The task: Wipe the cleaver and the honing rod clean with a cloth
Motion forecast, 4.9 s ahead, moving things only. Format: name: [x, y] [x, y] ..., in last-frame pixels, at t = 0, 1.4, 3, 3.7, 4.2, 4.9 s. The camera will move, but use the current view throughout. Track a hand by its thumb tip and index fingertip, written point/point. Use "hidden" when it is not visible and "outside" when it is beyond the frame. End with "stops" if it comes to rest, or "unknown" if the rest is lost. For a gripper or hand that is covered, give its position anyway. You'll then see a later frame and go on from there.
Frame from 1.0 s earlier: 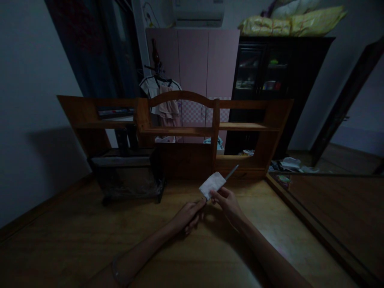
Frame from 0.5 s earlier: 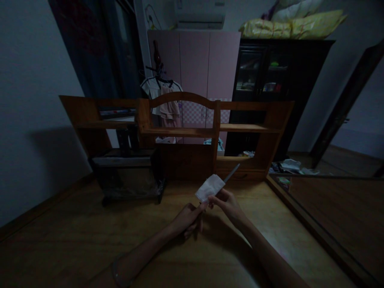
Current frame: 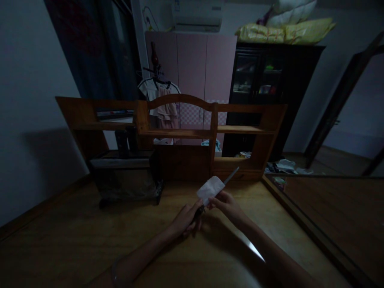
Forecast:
folded white wiping cloth: [211, 189] [218, 188] hidden [222, 187] [220, 187] [217, 190]
left hand: [198, 201]/[200, 227] [209, 211]/[207, 214] [203, 216]/[204, 212] [202, 215]/[203, 211] stops
right hand: [212, 200]/[209, 198] [217, 199]/[217, 199] unknown

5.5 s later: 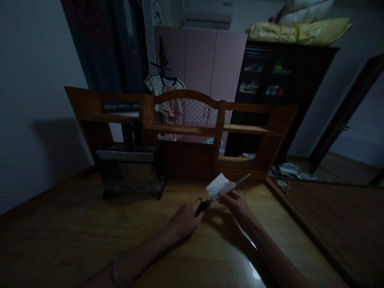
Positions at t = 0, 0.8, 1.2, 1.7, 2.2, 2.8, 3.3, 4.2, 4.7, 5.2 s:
right hand: [222, 195]/[220, 191] [223, 193]/[222, 189] [223, 194]/[221, 190] [224, 193]/[223, 192] [225, 193]/[224, 191] [217, 199]/[216, 199] [219, 197]/[217, 197] stops

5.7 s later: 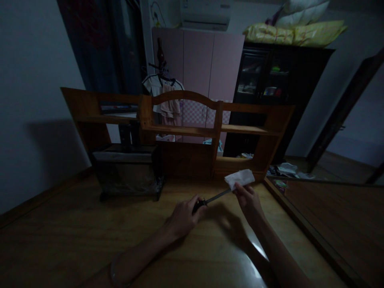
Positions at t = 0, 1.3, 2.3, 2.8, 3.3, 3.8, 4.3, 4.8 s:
folded white wiping cloth: [239, 178] hidden [225, 186] [225, 186] [227, 186] [231, 185] stops

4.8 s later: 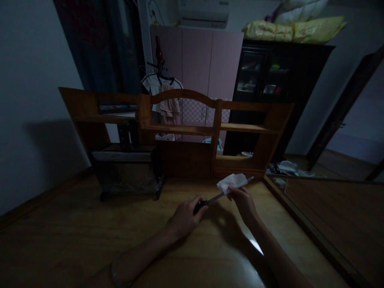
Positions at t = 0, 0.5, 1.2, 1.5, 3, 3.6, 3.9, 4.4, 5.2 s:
folded white wiping cloth: [232, 182] [241, 178] [232, 179] stops
left hand: [207, 208]/[207, 205] [206, 207]/[206, 204] [205, 206]/[205, 203] [206, 206]/[206, 204] [205, 206]/[204, 203] stops
right hand: [231, 187]/[232, 192] [236, 187]/[237, 190] [231, 185]/[231, 188] [232, 184]/[239, 183] [237, 184]/[234, 183] [238, 183]/[234, 184] stops

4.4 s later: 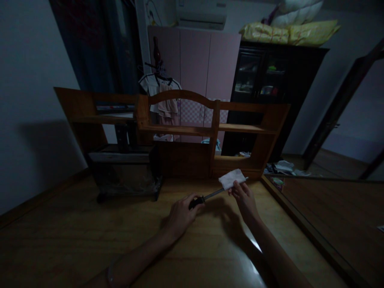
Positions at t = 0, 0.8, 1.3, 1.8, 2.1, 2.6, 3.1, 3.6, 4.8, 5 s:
left hand: [202, 205]/[201, 199] [202, 204]/[202, 200] [202, 203]/[204, 200] [200, 201]/[205, 203] [201, 202]/[204, 203] [201, 201]/[204, 203] [202, 202]/[204, 204] [205, 207]/[203, 203] [208, 209]/[207, 213] [206, 206]/[206, 216]

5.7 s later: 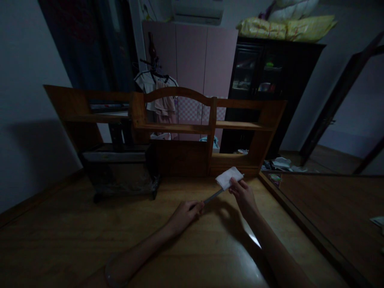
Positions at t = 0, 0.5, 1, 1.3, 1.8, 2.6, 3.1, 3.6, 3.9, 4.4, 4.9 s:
folded white wiping cloth: [229, 178] [228, 177] [236, 175] [230, 177] [223, 179] [221, 180] [226, 177] [236, 175] [234, 175] [221, 179] hidden
left hand: [203, 202]/[203, 215] [201, 201]/[202, 214] [203, 203]/[202, 216] [202, 201]/[201, 214] [202, 200]/[202, 213] [202, 200]/[202, 214] [202, 200]/[202, 213] [203, 203]/[203, 216] [202, 202]/[202, 215] [203, 204]/[200, 203] [203, 206]/[198, 202]
right hand: [233, 180]/[232, 181] [237, 179]/[236, 181] [243, 176]/[242, 180] [236, 179]/[236, 181] [231, 180]/[229, 183] [230, 182]/[227, 183] [234, 179]/[231, 181] [247, 174]/[244, 179] [244, 175]/[242, 179] [230, 181]/[227, 182] unknown

